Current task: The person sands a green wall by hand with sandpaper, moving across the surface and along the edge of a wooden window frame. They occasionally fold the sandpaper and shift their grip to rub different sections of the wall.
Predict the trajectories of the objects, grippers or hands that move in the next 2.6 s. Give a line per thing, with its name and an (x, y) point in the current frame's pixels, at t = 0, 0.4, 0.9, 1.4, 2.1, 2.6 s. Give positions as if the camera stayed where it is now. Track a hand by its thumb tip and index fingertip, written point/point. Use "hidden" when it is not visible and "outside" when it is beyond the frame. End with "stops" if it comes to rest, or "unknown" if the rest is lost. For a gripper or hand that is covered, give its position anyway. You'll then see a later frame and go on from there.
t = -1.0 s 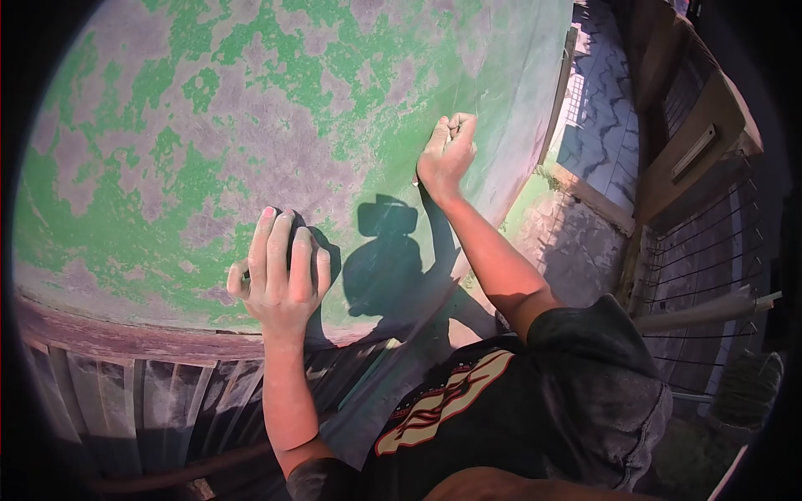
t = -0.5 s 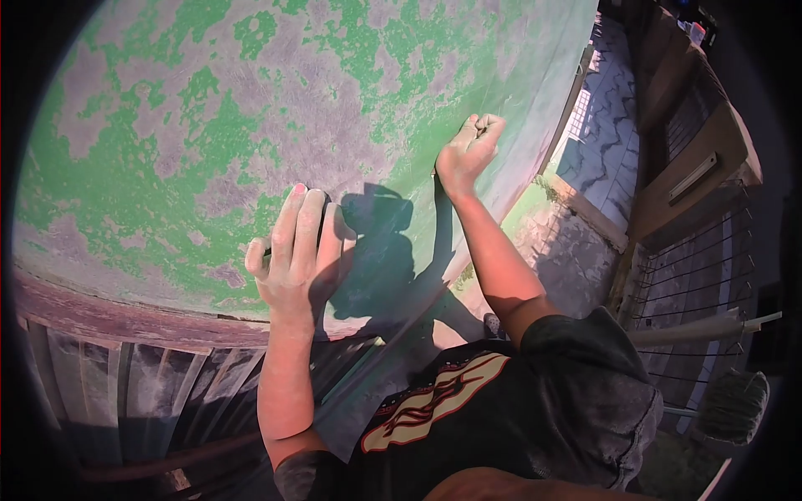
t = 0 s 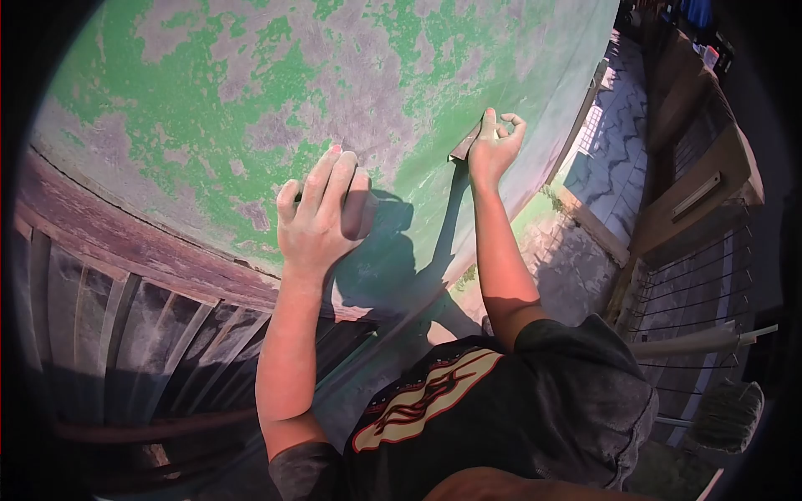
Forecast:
folded piece of sandpaper: (467, 144) (468, 132) (476, 120) (503, 112) (457, 140) (451, 150)
left hand: (354, 184)/(355, 181) (361, 184)/(358, 178) (376, 172)/(368, 162) (382, 137)/(373, 121) (376, 119)/(367, 105) (392, 140)/(385, 126)
right hand: (488, 111)/(500, 117) (483, 104)/(492, 105) (495, 91)/(486, 111) (524, 93)/(513, 105) (489, 107)/(484, 121) (473, 119)/(465, 133)

